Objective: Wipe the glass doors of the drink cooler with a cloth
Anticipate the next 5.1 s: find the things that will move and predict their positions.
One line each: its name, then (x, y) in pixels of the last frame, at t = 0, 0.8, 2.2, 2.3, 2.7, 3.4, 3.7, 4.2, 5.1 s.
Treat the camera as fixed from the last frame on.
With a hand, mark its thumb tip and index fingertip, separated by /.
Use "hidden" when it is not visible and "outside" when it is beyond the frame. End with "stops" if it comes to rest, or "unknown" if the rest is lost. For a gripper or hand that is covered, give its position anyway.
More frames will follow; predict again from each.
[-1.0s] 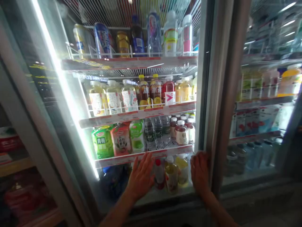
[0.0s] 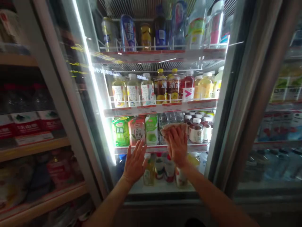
small beige cloth: (173, 131) (133, 150) (106, 125) (116, 134) (102, 117) (124, 123) (128, 120) (141, 123) (161, 120)
left hand: (147, 158)/(147, 146) (120, 156)/(115, 145) (117, 136)/(111, 125) (124, 146)/(121, 135) (115, 126)/(111, 114) (130, 132)/(127, 120) (136, 131)/(135, 119) (142, 132)/(142, 120) (156, 129)/(164, 120)
right hand: (170, 149)/(168, 139) (136, 156)/(128, 150) (182, 120)/(182, 104) (184, 122)/(184, 108) (184, 122)/(183, 107) (184, 121)/(183, 108) (183, 121)/(182, 107) (184, 121)/(183, 107) (190, 119)/(195, 103)

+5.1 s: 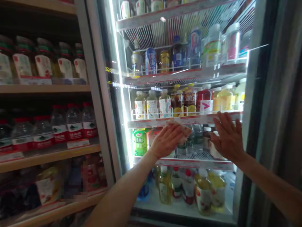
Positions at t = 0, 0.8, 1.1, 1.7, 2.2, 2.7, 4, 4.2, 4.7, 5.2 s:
small beige cloth: (179, 131) (225, 116) (249, 142) (208, 92) (157, 93) (156, 105) (130, 117) (151, 130) (155, 132) (131, 122)
left hand: (175, 139)/(182, 131) (221, 128)/(231, 120) (241, 151)/(256, 147) (207, 109)/(215, 98) (163, 106)/(165, 91) (156, 115)/(159, 103) (143, 128)/(139, 116) (154, 140)/(154, 129) (157, 142)/(159, 131) (146, 132)/(141, 121)
right hand: (211, 131)/(215, 115) (258, 137)/(272, 120) (271, 139)/(288, 121) (249, 122)/(266, 103) (211, 104)/(217, 85) (204, 105)/(205, 90) (206, 106)/(207, 92) (206, 107)/(207, 94) (205, 119)/(204, 105) (205, 123)/(206, 108)

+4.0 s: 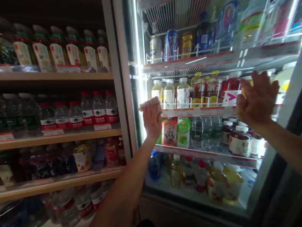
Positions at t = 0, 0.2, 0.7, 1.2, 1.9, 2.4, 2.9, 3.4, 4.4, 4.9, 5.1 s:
small beige cloth: (150, 105) (169, 119) (174, 121) (151, 110) (170, 110) (147, 113) (175, 122) (201, 124) (261, 142) (219, 164) (207, 135)
left hand: (162, 116)/(158, 104) (172, 129)/(173, 118) (174, 131)/(179, 120) (165, 121)/(161, 109) (174, 121)/(177, 110) (159, 126)/(159, 116) (173, 134)/(182, 127) (194, 128)/(206, 123) (249, 155)/(267, 150) (212, 166)/(223, 164) (199, 150)/(210, 146)
right hand: (236, 96)/(239, 79) (235, 96)/(237, 82) (231, 110)/(233, 94) (230, 114)/(235, 97) (230, 115)/(234, 98) (229, 115)/(236, 98) (229, 115)/(235, 98) (239, 126)/(245, 109) outside (255, 156)/(261, 140) (246, 154)/(253, 139)

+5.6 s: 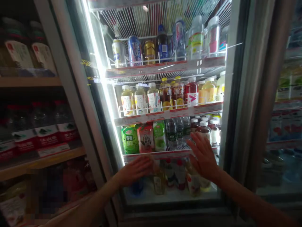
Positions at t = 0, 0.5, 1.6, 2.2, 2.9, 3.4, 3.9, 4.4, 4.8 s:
small beige cloth: (151, 164) (130, 168) (123, 138) (137, 113) (158, 113) (157, 116) (168, 124) (178, 125) (210, 129)
left hand: (142, 170)/(151, 166) (125, 172)/(133, 166) (128, 145)/(130, 135) (148, 130)/(149, 118) (165, 130)/(168, 118) (147, 139)/(138, 125) (147, 140)/(139, 128) (150, 144)/(141, 131) (153, 152)/(144, 139)
right hand: (191, 154)/(189, 141) (179, 158)/(172, 147) (179, 158)/(172, 146) (190, 143)/(189, 130) (199, 145)/(200, 131) (152, 131)/(151, 121) (167, 139)/(164, 129) (174, 139)/(172, 126) (197, 142)/(202, 129)

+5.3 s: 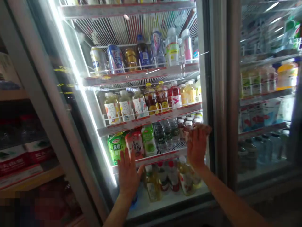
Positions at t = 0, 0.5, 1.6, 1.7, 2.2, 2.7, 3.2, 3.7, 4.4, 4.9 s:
small beige cloth: (198, 131) (205, 134) (208, 122) (187, 116) (164, 115) (149, 118) (141, 108) (131, 78) (68, 94) (136, 57)
left hand: (142, 162)/(133, 151) (146, 163)/(134, 152) (146, 152)/(138, 140) (145, 145)/(135, 132) (142, 143)/(135, 130) (132, 132)/(119, 119) (120, 128)/(106, 116) (102, 130)/(90, 118) (73, 120)/(59, 109) (109, 103)/(97, 92)
right hand: (189, 142)/(194, 131) (194, 144)/(203, 133) (195, 132)/(203, 120) (178, 132)/(180, 119) (169, 127)/(165, 115) (158, 128)/(147, 119) (147, 119)/(136, 110) (130, 99)/(119, 83) (82, 102)/(67, 97) (137, 77)/(131, 66)

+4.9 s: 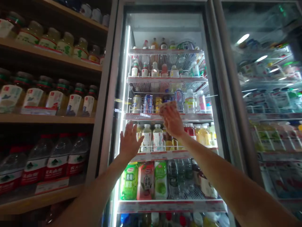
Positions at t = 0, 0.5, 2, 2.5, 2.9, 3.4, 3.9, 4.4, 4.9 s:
small beige cloth: (168, 108) (193, 107) (192, 141) (174, 158) (190, 165) (187, 190) (192, 212) outside (160, 195)
left hand: (141, 135)/(135, 125) (149, 134)/(141, 122) (165, 156)/(161, 140) (162, 170)/(160, 154) (161, 181)/(160, 164) (164, 199)/(164, 180) (164, 223)/(167, 203) outside/(156, 211) (125, 224)/(128, 202)
right hand: (165, 120)/(162, 112) (184, 120)/(183, 107) (190, 155)/(190, 143) (183, 169)/(178, 158) (192, 181)/(190, 168) (196, 204)/(191, 191) outside/(193, 213) outside/(189, 222) (168, 210)/(157, 202)

